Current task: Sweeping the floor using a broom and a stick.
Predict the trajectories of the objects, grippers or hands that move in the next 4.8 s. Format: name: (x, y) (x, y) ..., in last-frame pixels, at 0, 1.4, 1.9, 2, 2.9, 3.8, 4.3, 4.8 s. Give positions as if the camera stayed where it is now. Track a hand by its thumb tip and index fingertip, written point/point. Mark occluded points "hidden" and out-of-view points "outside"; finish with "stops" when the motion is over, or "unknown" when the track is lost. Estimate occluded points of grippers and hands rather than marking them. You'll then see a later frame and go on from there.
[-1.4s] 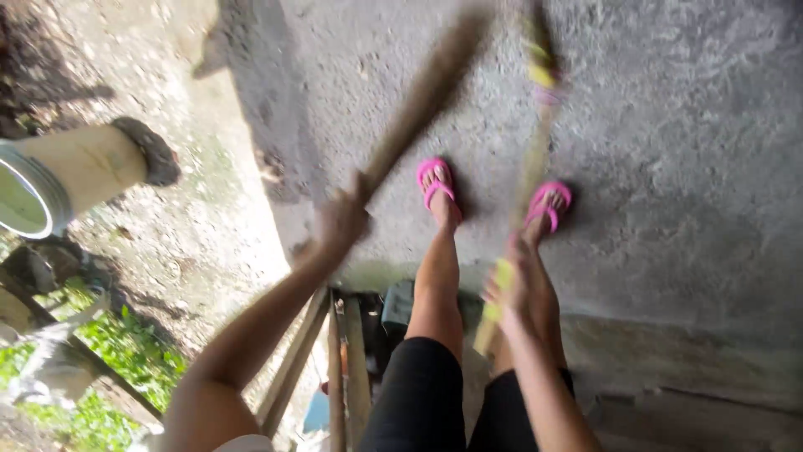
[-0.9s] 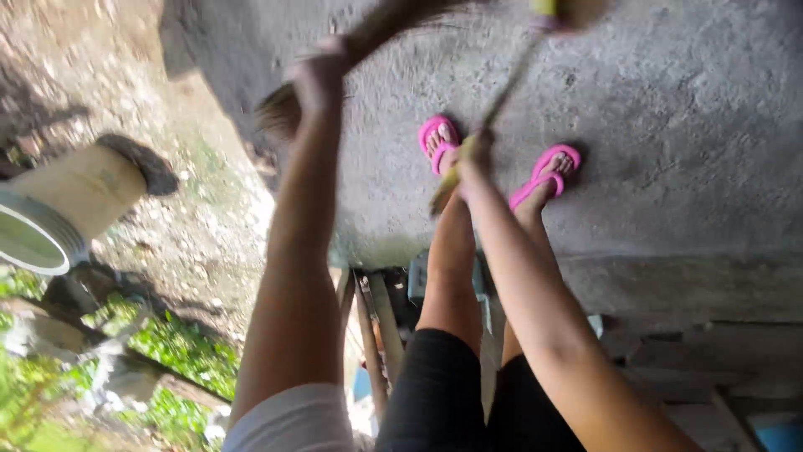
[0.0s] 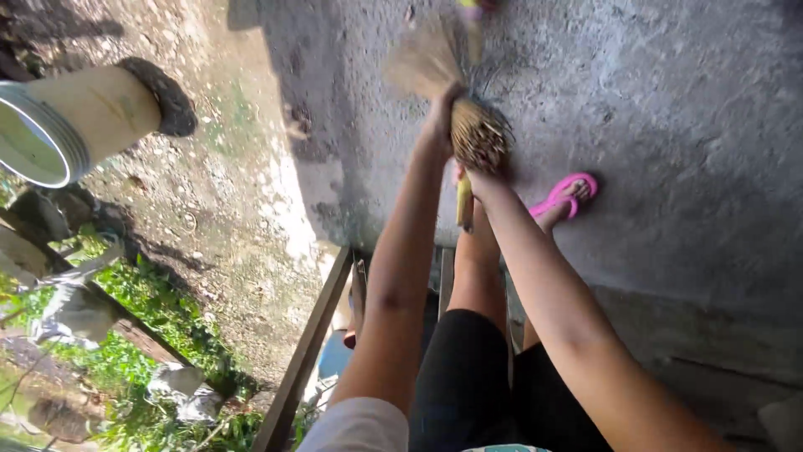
brown bundled stick broom: (442, 78) outside outside outside outside outside outside hidden
wooden-handled broom with yellow and pink bands: (474, 44) outside outside outside outside hidden outside outside
left hand: (449, 101)/(468, 117) outside outside outside outside outside outside outside
right hand: (500, 171)/(490, 185) outside outside outside outside outside outside outside

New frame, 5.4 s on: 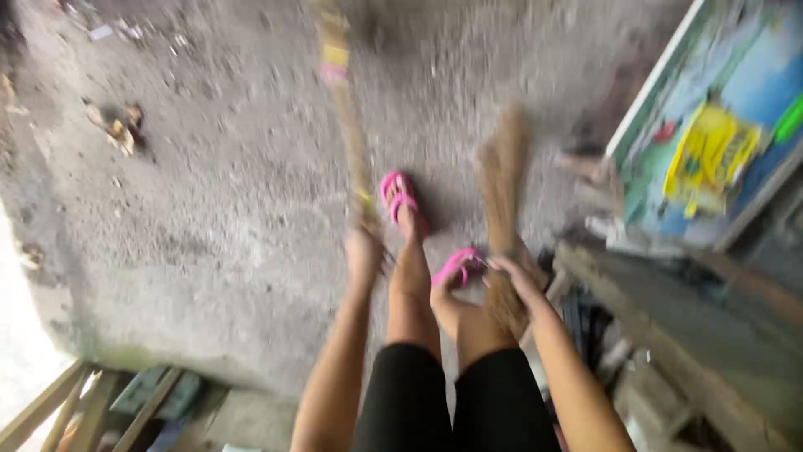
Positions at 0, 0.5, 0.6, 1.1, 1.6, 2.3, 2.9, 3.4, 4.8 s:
brown bundled stick broom: (504, 213) (428, 91) (468, 91) (496, 71) (532, 69) (197, 52) outside outside outside
wooden-handled broom with yellow and pink bands: (351, 132) (366, 117) (384, 102) (371, 97) (408, 108) (51, 194) (38, 109) (143, 148) (122, 170)
left hand: (382, 216)/(374, 202) (404, 186)/(386, 174) (438, 180)/(418, 165) (402, 155)/(399, 153) (413, 169)/(413, 157) (111, 261)/(107, 252) (89, 126)/(99, 137) (164, 124)/(180, 129) (118, 120)/(148, 131)
right hand: (498, 246)/(509, 223) (473, 166)/(469, 132) (504, 163)/(494, 139) (508, 129)/(516, 112) (519, 109)/(521, 114) (224, 90)/(243, 89) (117, 38)/outside outside outside/(24, 37)

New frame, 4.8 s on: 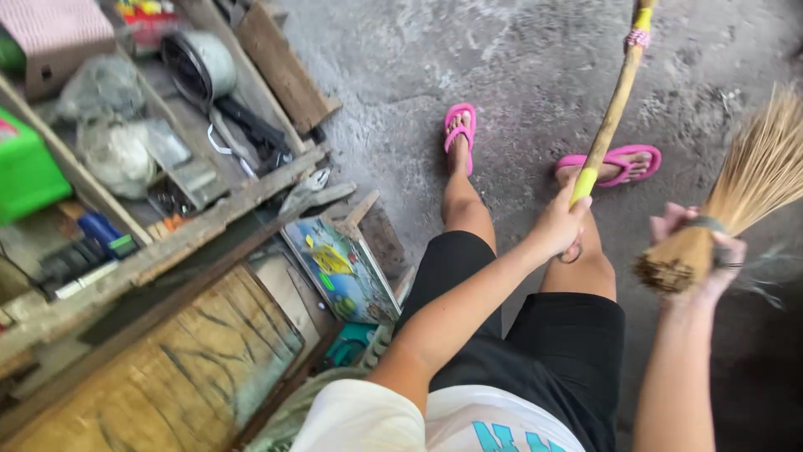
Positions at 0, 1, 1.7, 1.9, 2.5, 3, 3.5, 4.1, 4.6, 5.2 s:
brown bundled stick broom: (743, 198) (419, 92) outside outside outside outside outside outside outside outside
wooden-handled broom with yellow and pink bands: (615, 107) (298, 13) outside outside outside outside outside outside outside outside
left hand: (589, 197)/(585, 170) (284, 114)/(290, 95) outside outside outside outside outside outside outside (277, 7)/(279, 17)
right hand: (716, 233)/(691, 217) (398, 159)/(402, 154) (356, 9)/outside outside outside outside outside outside outside outside

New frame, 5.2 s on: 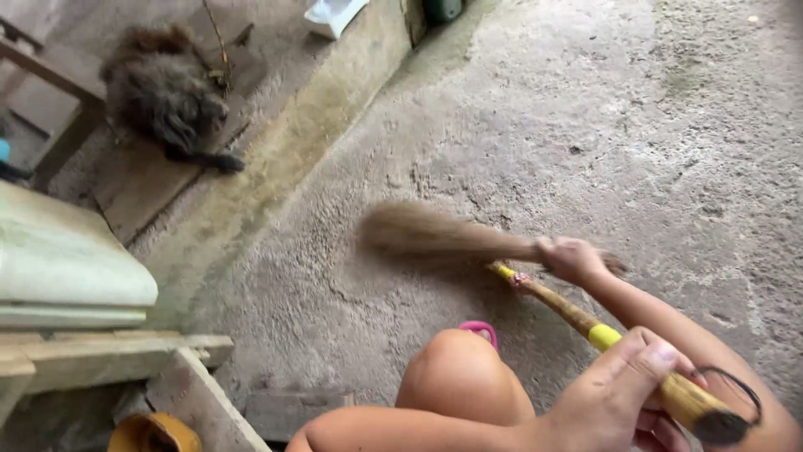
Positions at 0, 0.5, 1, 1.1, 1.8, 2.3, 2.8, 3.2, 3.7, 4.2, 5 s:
brown bundled stick broom: (483, 242) (620, 141) (787, 147) outside (760, 179) (680, 168) (597, 144) (426, 243) (503, 207) (473, 258) (537, 224)
wooden-handled broom with yellow and pink bands: (560, 305) (561, 304) (572, 307) (568, 296) (601, 299) (647, 298) (526, 213) (306, 290) (302, 304) (311, 326) (241, 383)
left hand: (649, 372)/(665, 394) (631, 333)/(652, 364) (564, 296)/(597, 322) (561, 284)/(597, 306) (573, 291)/(604, 315) (600, 289)/(623, 312) (515, 247)/(522, 211) (337, 361)/(311, 345) (303, 390)/(282, 364) (316, 425)/(295, 395) (295, 445)/(268, 429)
right hand: (549, 256)/(544, 236) (603, 194)/(590, 197) (622, 231)/(660, 230) (647, 238)/(696, 242) (656, 263)/(700, 268) (632, 264)/(666, 263) (580, 261)/(606, 238) (469, 315)/(476, 273) (508, 255)/(505, 261) (513, 296)/(508, 296) (556, 264)/(550, 264)

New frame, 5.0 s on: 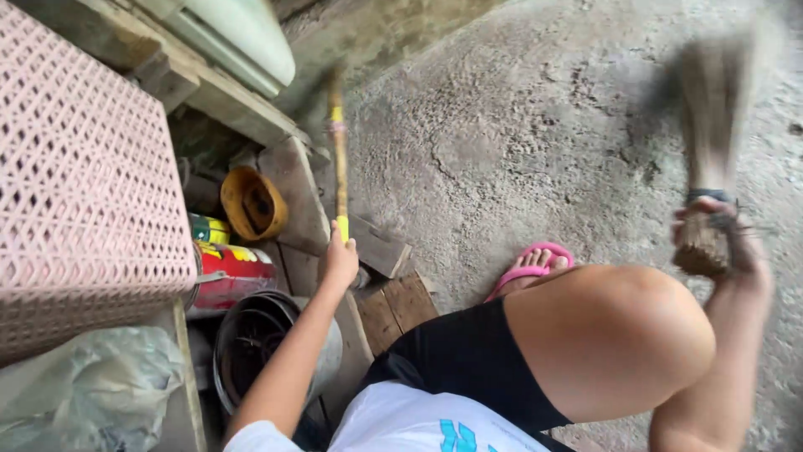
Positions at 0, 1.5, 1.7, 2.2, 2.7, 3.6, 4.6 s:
brown bundled stick broom: (711, 151) (533, 101) (611, 95) (731, 139) (770, 157) outside outside
wooden-handled broom with yellow and pink bands: (340, 176) (343, 158) (469, 142) (598, 115) (664, 47) outside outside
left hand: (363, 243)/(346, 222) (369, 217)/(348, 201) (439, 220)/(428, 193) (521, 182)/(527, 150) (625, 101)/(619, 95) outside outside
right hand: (704, 201)/(692, 201) (554, 136)/(543, 143) (620, 132)/(602, 140) (710, 187)/(697, 188) (779, 208)/(749, 207) outside outside

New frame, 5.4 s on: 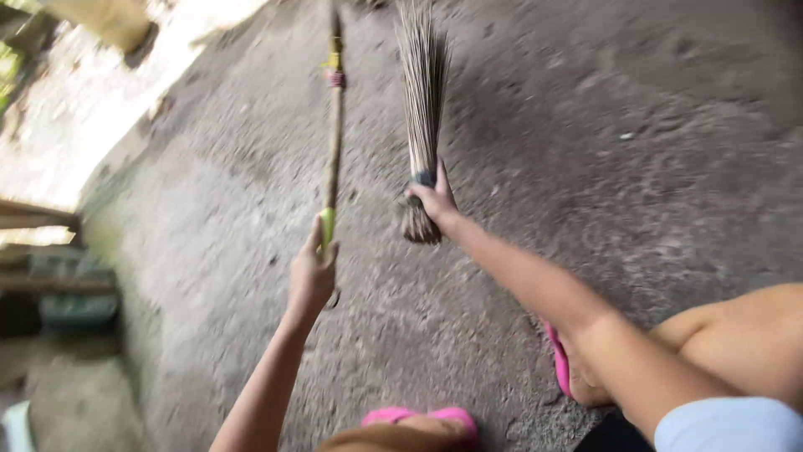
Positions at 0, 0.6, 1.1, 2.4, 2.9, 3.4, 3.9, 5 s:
brown bundled stick broom: (423, 132) (754, 148) outside (694, 151) (596, 95) (552, 52) (428, 63) (760, 255)
wooden-handled broom with yellow and pink bands: (334, 148) (577, 207) (566, 174) (513, 111) (481, 86) (362, 114) (373, 127) (592, 255)
left hand: (340, 242)/(320, 214) (480, 258)/(489, 231) (484, 258)/(489, 230) (474, 166)/(478, 151) (443, 167)/(439, 144) (355, 198)/(343, 177) (362, 207)/(350, 187) (483, 287)/(493, 275)
right hand: (413, 185)/(439, 148) (669, 192)/(752, 169) (735, 303)/outside (619, 211)/(684, 186) (543, 170)/(592, 131) (501, 128)/(529, 96) (427, 126)/(447, 89) (686, 321)/(734, 311)

